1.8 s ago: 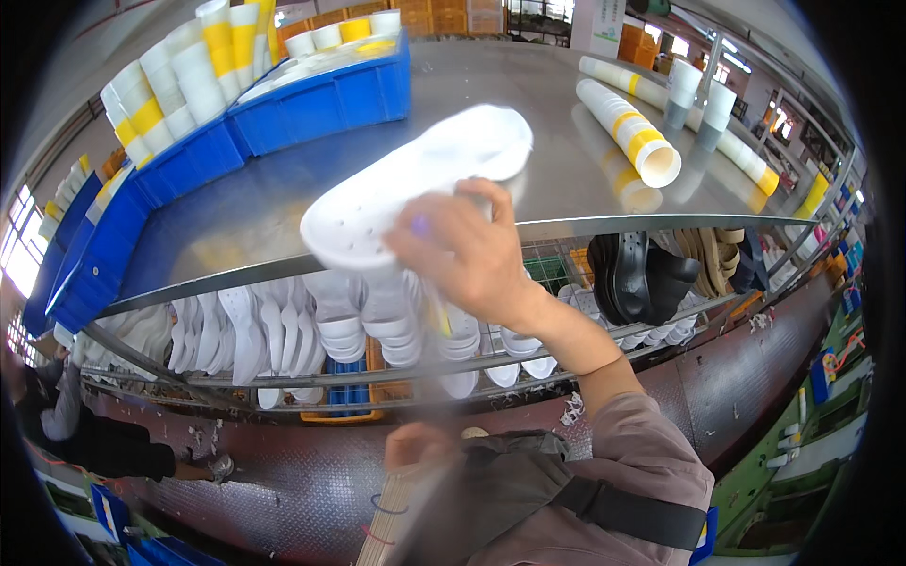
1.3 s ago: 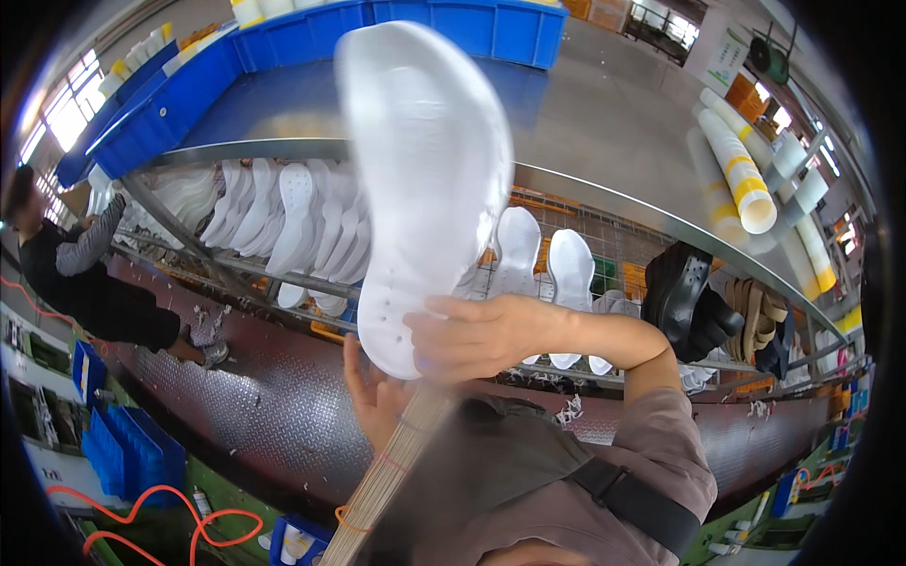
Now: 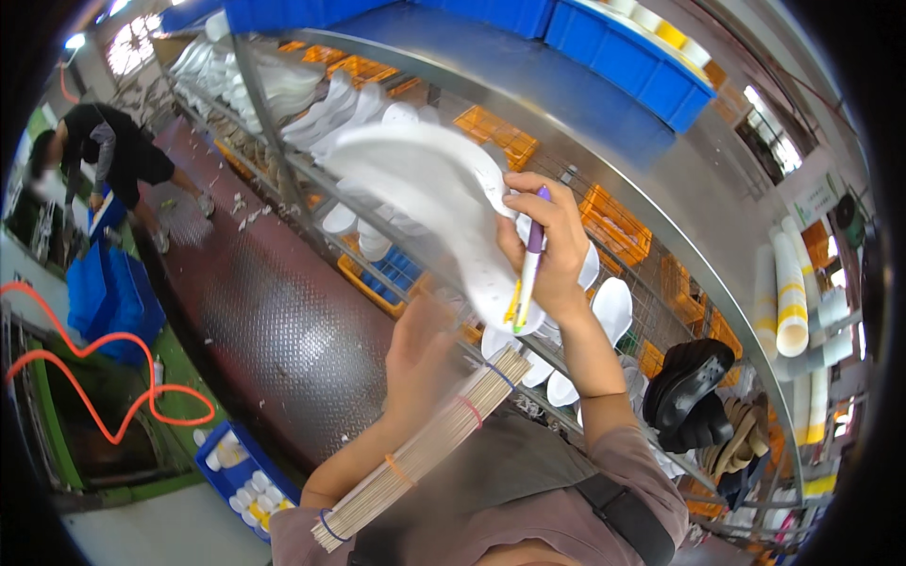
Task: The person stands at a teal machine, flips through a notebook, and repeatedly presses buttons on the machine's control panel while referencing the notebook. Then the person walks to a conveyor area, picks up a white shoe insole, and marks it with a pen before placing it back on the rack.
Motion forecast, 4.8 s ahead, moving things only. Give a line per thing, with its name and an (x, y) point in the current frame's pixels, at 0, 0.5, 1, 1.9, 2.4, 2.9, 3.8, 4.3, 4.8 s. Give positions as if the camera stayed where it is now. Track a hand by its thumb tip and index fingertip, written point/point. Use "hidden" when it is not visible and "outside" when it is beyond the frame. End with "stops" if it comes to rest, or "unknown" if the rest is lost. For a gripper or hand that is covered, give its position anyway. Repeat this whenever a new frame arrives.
white shoe sole: (442, 205) (432, 306) (449, 304) (460, 316) (482, 325) (648, 218) (672, 89) (680, 118) (680, 118)
purple, white and yellow pen: (531, 258) (522, 314) (529, 321) (543, 327) (550, 340) (706, 298) (721, 92) (769, 184) (490, 389)
ring-bound notebook: (422, 447) (421, 453) (418, 454) (404, 460) (409, 461) (398, 433) (395, 402) (377, 390) (363, 347)
left hand: (442, 335)/(423, 298) (403, 325)/(399, 305) (406, 328)/(409, 309) (408, 332)/(420, 316) (420, 339)/(438, 327) (453, 371)/(483, 374) (448, 342)/(487, 351) (430, 316)/(477, 324) (390, 291)/(432, 291)
right hand: (497, 219)/(509, 200) (475, 299)/(474, 279) (486, 272)/(485, 263) (500, 310)/(496, 276) (527, 313)/(520, 283) (705, 237)/(728, 209) (712, 91)/(724, 97) (771, 135)/(767, 128) (461, 372)/(459, 358)

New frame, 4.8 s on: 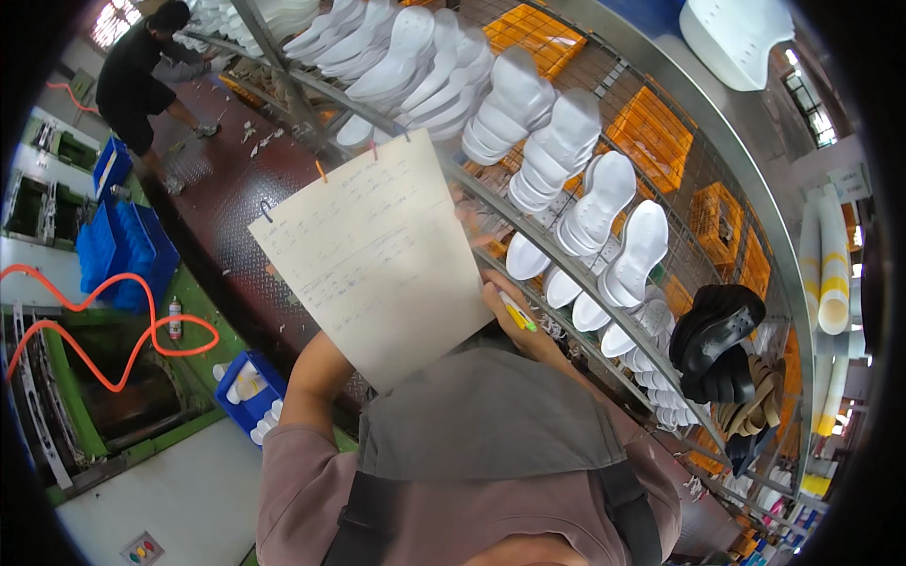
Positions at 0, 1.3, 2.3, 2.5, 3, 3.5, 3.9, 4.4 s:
purple, white and yellow pen: (515, 310) (546, 267) (513, 270) (509, 272) (509, 263) (551, 267) (474, 260) (522, 269)
ring-bound notebook: (375, 262) (412, 266) (407, 266) (405, 263) (405, 265) (424, 260) (412, 228) (451, 241)
left hand: (404, 198)/(452, 197) (406, 150)/(439, 139) (434, 160)/(451, 157) (427, 157)/(444, 161) (424, 166)/(452, 145) (427, 202)/(452, 176) (438, 193)/(464, 179) (453, 181)/(485, 182)
right hand: (484, 289)/(482, 273) (504, 269)/(509, 248) (490, 264)/(488, 236) (484, 264)/(485, 236) (486, 263)/(485, 231) (506, 263)/(516, 241) (469, 239)/(477, 225) (513, 246)/(531, 240)

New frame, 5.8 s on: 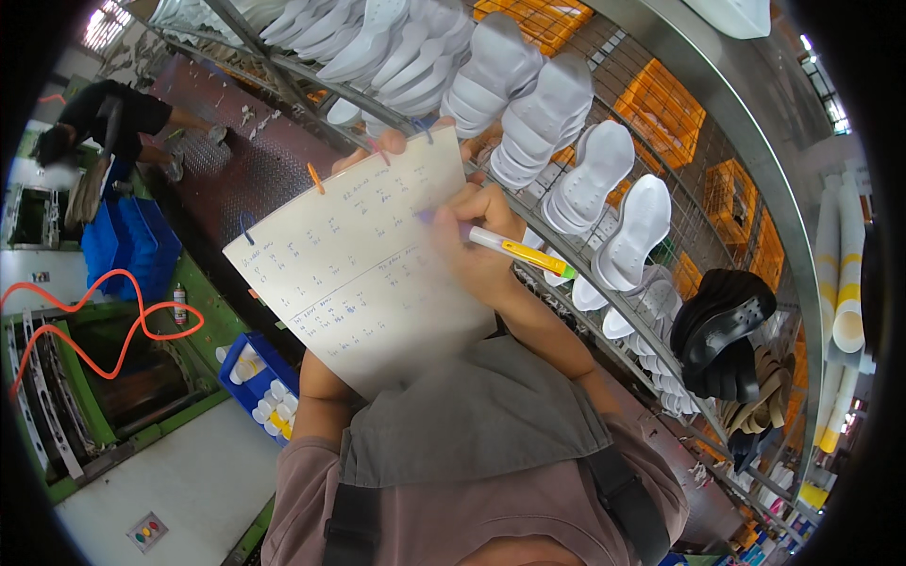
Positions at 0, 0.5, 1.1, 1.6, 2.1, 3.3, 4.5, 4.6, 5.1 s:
white shoe sole: (733, 14) (733, 14) (733, 14) (733, 14) (733, 14) hidden (627, 228) (627, 227) (621, 213)
purple, white and yellow pen: (498, 243) (500, 243) (503, 240) (542, 256) (509, 300) hidden (628, 284) (628, 282) (593, 261)
ring-bound notebook: (365, 262) (364, 264) (365, 262) (359, 267) (358, 257) (329, 273) (410, 326) (414, 332) (424, 326)
left hand: (346, 155)/(388, 155) (349, 155)/(387, 152) (347, 153)/(385, 151) (339, 171)/(383, 152) (374, 146)/(410, 132) (408, 212)/(418, 232) (493, 246)/(513, 265) (488, 251)/(509, 269) (472, 255)/(495, 266)
right hand: (426, 212)/(455, 217) (428, 211)/(456, 213) (437, 202)/(461, 216) (501, 217)/(496, 209) (454, 293)/(459, 285) (754, 15)/(777, 26) (633, 269)/(625, 276) (631, 267)/(624, 274) (592, 246)/(616, 261)

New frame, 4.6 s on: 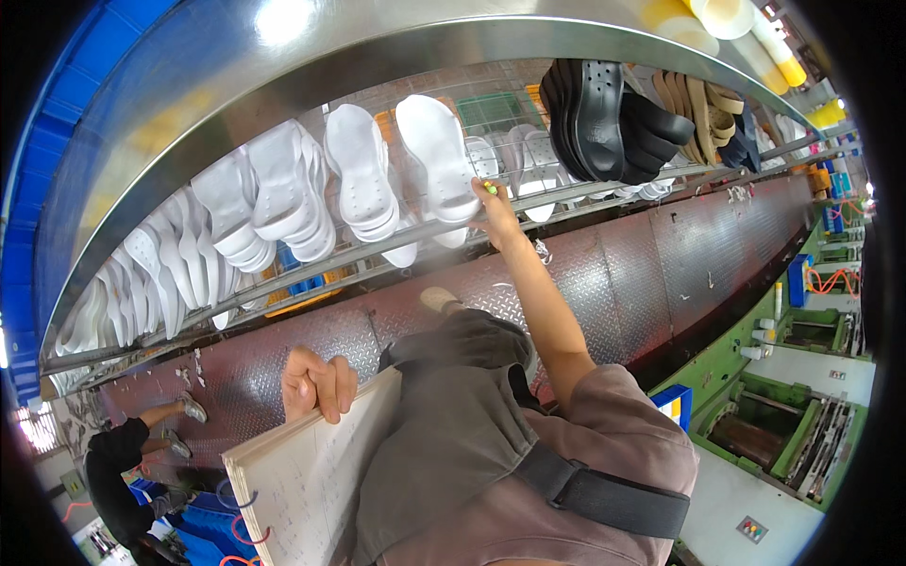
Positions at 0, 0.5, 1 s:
white shoe sole: (437, 156) (417, 157) (410, 161)
purple, white and yellow pen: (488, 187) (440, 215) (425, 222)
right hand: (473, 178)/(481, 184) (426, 207)/(457, 191) (410, 215)/(445, 189)

